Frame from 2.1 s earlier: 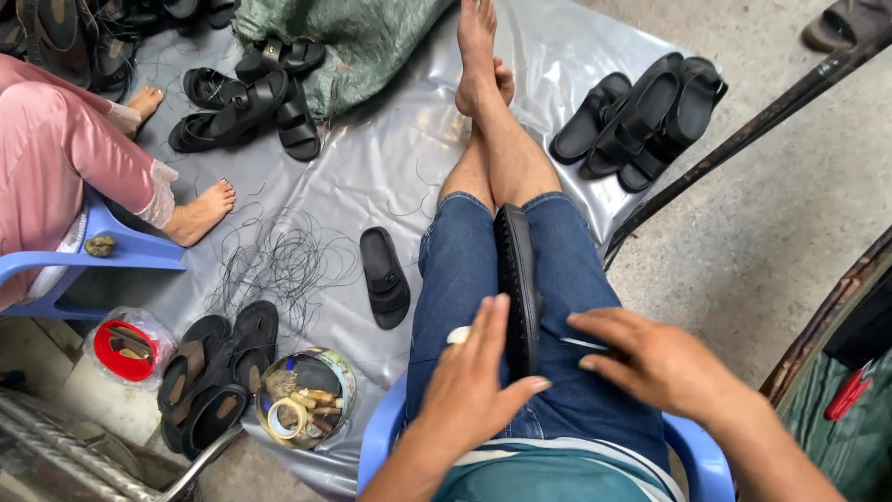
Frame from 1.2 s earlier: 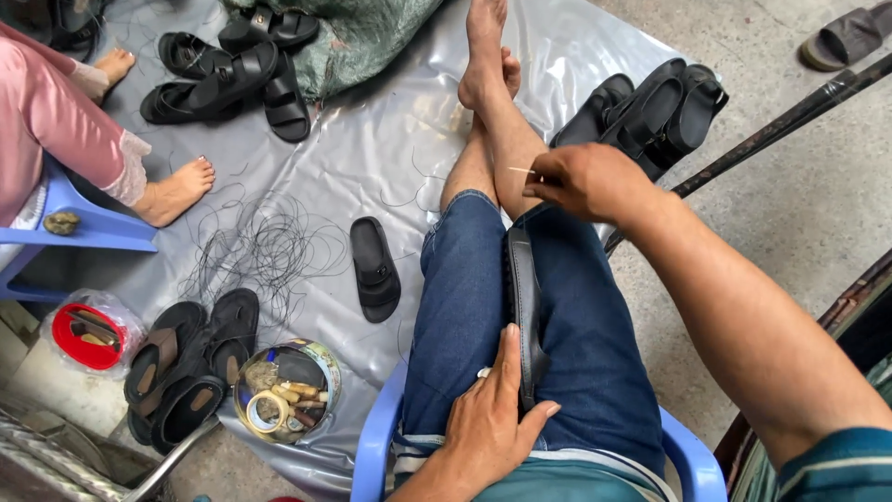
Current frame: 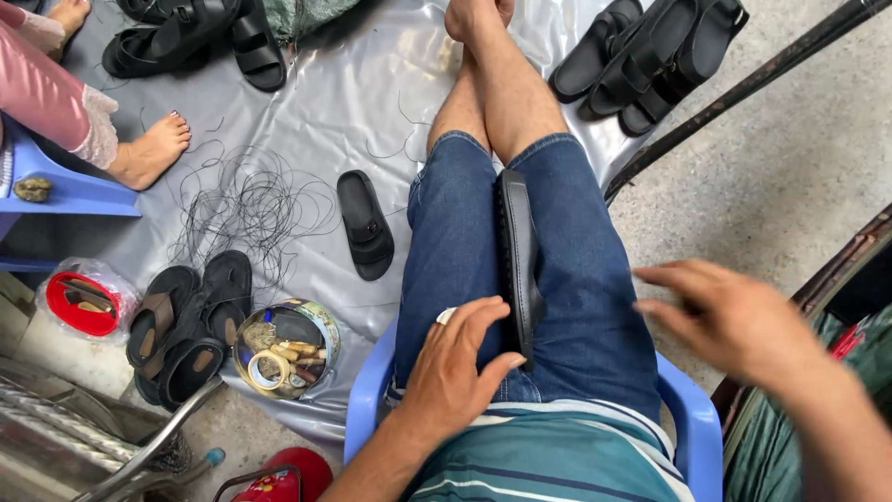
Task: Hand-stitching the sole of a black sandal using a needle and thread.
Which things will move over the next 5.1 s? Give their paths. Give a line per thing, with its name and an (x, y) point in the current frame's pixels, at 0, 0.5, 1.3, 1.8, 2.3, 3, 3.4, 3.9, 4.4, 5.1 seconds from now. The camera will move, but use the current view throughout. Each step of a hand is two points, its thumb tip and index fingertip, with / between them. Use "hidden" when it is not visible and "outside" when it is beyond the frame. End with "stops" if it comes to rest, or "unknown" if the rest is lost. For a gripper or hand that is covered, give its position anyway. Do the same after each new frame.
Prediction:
stitching awl needle: (546, 214) (560, 330) (554, 325) (551, 322) (547, 319) (539, 325) (566, 331) (604, 338) (584, 357) (557, 382)
black stitching thread: hidden hidden hidden hidden hidden hidden hidden (559, 334) (552, 351) (544, 374)
left hand: (517, 359)/(503, 307) (527, 355)/(520, 301) (526, 353)/(519, 300) (540, 345)/(531, 297) (543, 343)/(538, 288) (499, 331)/(491, 304) (509, 343)/(545, 306) (541, 335)/(546, 330) (527, 367)/(530, 361) (534, 371)/(541, 363)
right hand: (639, 318)/(632, 276) (593, 349)/(555, 328) (589, 348)/(540, 324) (584, 350)/(549, 319) (568, 335)/(560, 329) (566, 352)/(546, 326) (600, 368)/(549, 326) (587, 364)/(561, 293) (606, 323)/(598, 323) (569, 384)/(555, 378)

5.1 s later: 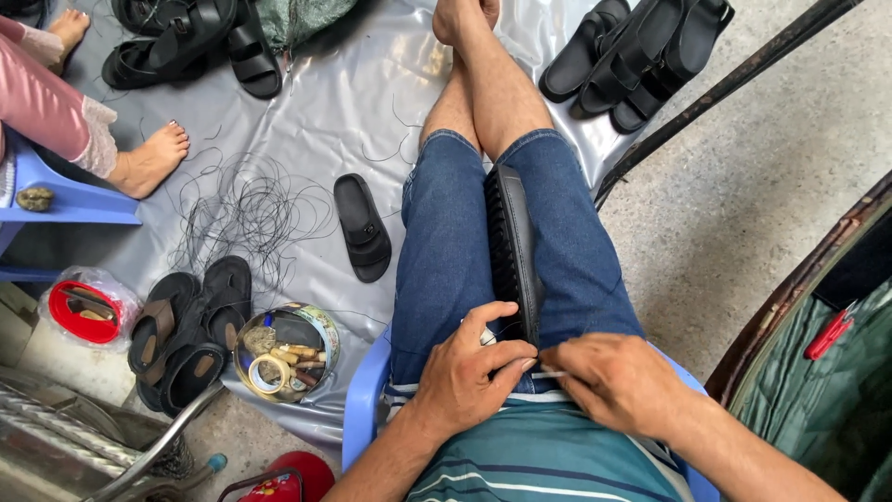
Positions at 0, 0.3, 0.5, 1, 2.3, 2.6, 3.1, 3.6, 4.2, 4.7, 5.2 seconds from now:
stitching awl needle: (549, 374) (571, 338) (555, 300) (545, 283) (537, 317) (533, 314) hidden hidden (529, 313) (552, 311) (576, 310)
black stitching thread: (535, 365) hidden hidden hidden hidden hidden hidden hidden (503, 333) (519, 325) (537, 317)
left hand: (525, 363)/(532, 355) (523, 363)/(527, 356) (522, 362)/(524, 355) (505, 442)/(521, 445) (516, 349)/(506, 282) (516, 340)/(511, 277) (516, 341)/(512, 281) (520, 330)/(509, 274) (481, 351)/(487, 355) (505, 334)/(526, 300) (553, 344)/(545, 293)
right hand: (560, 375)/(546, 369) (569, 344)/(558, 328) (555, 308)/(544, 297) (535, 292)/(526, 284) (571, 325)/(532, 309) (576, 324)/(528, 308) (572, 330)/(531, 307) (560, 318)/(530, 311) (560, 328)/(533, 308) (557, 334)/(531, 307) (632, 327)/(576, 287)

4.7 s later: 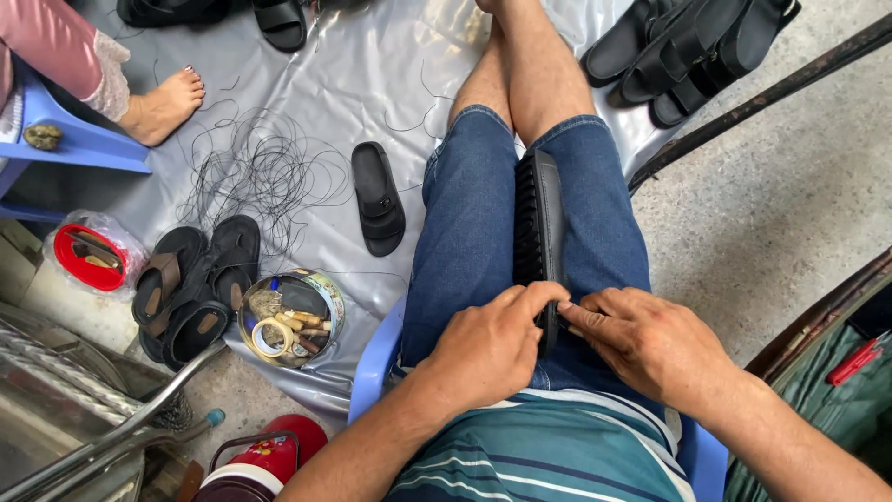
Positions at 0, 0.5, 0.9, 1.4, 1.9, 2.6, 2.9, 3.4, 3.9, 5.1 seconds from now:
stitching awl needle: (584, 316) (611, 317) (632, 318) (614, 316) (625, 328) (594, 325) (585, 311) (582, 319) (569, 307) hidden
black stitching thread: (547, 326) (568, 320) (585, 314) (564, 308) (564, 334) (568, 321) (544, 383) hidden hidden hidden
left hand: (534, 335)/(560, 301) (584, 350)/(581, 296) (562, 318)/(569, 311) (553, 314)/(555, 306) (547, 340)/(552, 331) (522, 338)/(524, 302) (546, 441)/(557, 453) (520, 335)/(543, 297) (509, 312)/(494, 291) (547, 326)/(541, 313)
right hand: (586, 339)/(561, 308) (668, 342)/(612, 293) (612, 354)/(593, 279) (571, 314)/(561, 295) (581, 326)/(604, 344) (590, 333)/(579, 298) (578, 314)/(572, 305) (577, 321)/(574, 318) (604, 329)/(564, 303) (587, 310)/(555, 299)

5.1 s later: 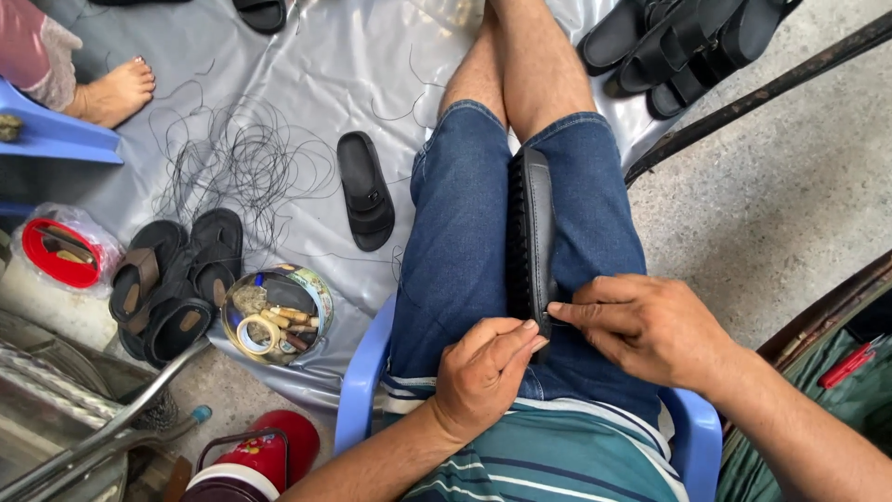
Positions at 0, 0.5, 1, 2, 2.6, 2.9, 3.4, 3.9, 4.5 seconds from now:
stitching awl needle: hidden (552, 309) hidden hidden (582, 302) (589, 303) (584, 303) (559, 305) hidden
left hand: (539, 338)/(534, 325) (470, 344)/(479, 352) (524, 338)/(552, 298) (547, 361)/(550, 353) (504, 348)/(517, 351) (561, 422)/(563, 355) (483, 317)/(498, 316) (544, 346)/(533, 265) (554, 337)/(547, 267)
right hand: (582, 322)/(549, 310) (582, 327)/(560, 307) (581, 335)/(556, 306) (583, 341)/(576, 343) (575, 309)/(570, 301) (574, 308)/(562, 300) (594, 342)/(568, 284) (607, 319)/(552, 298) (597, 322)/(559, 298)

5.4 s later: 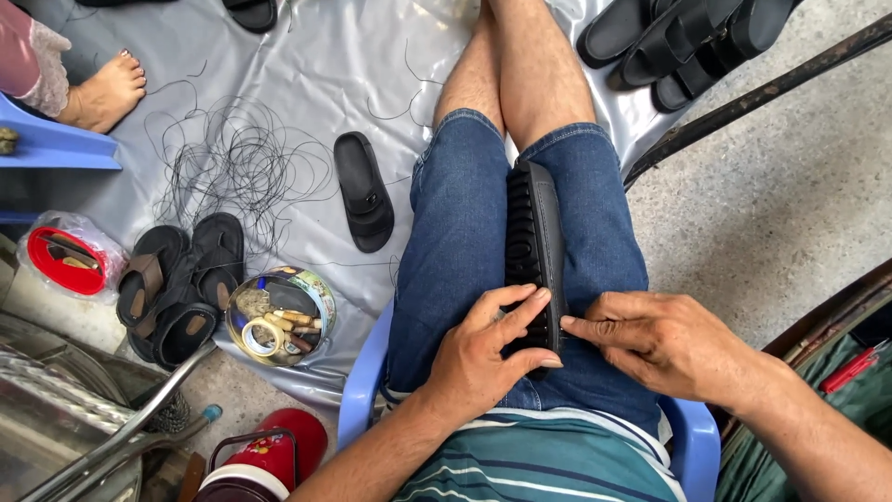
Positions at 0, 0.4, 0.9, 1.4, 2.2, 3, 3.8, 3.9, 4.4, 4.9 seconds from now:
black sandal: (534, 268) (533, 265) (535, 274) (536, 275) (537, 272) (439, 401) (548, 360) stops
stitching awl needle: hidden (552, 323) (552, 327) hidden hidden hidden (604, 416) (608, 425) (587, 419) (580, 428)
black stitching thread: hidden hidden hidden hidden hidden hidden (564, 412) (534, 442) hidden hidden
left hand: (553, 364)/(547, 295) (556, 357)/(544, 292) (489, 375)/(491, 372) (514, 354)/(559, 306) (580, 361)/(578, 320) (458, 484)/outside (501, 443)/(520, 417) (511, 482)/(533, 476) (527, 439)/(538, 383) (404, 367)/(392, 347)
right hand: (601, 345)/(557, 323) (583, 335)/(559, 318) (583, 344)/(555, 327) (591, 355)/(557, 325) (662, 359)/(601, 321) (496, 488)/(492, 478) (600, 431)/(595, 411) (598, 438)/(589, 417) (583, 419)/(580, 406) (633, 459)/(577, 419)

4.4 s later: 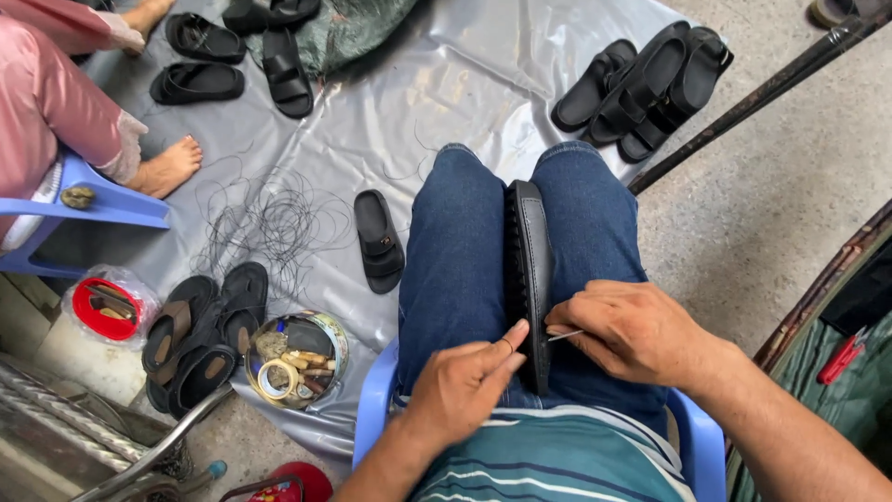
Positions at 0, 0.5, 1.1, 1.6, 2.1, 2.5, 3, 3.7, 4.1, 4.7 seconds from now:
stitching awl needle: (564, 335) (558, 337) (548, 325) (541, 331) (534, 337) (528, 341) (541, 341) (561, 343) (574, 345) (571, 342)
black stitching thread: hidden hidden hidden hidden hidden hidden hidden hidden (546, 339) (676, 270)
left hand: (520, 369)/(525, 321) (414, 307)/(404, 297) (535, 359)/(526, 297) (538, 357)/(530, 301) (533, 375)/(524, 317) (531, 373)/(518, 318) (495, 392)/(501, 388) (529, 367)/(540, 319) (529, 340)/(536, 333) (515, 384)/(521, 370)
right hand: (560, 333)/(558, 326) (601, 354)/(554, 330) (601, 339)/(544, 322) (587, 355)/(552, 324) (577, 361)/(542, 342) (555, 355)/(538, 342) (574, 365)/(546, 338) (652, 362)/(595, 317) (562, 362)/(560, 365) (829, 203)/(817, 202)

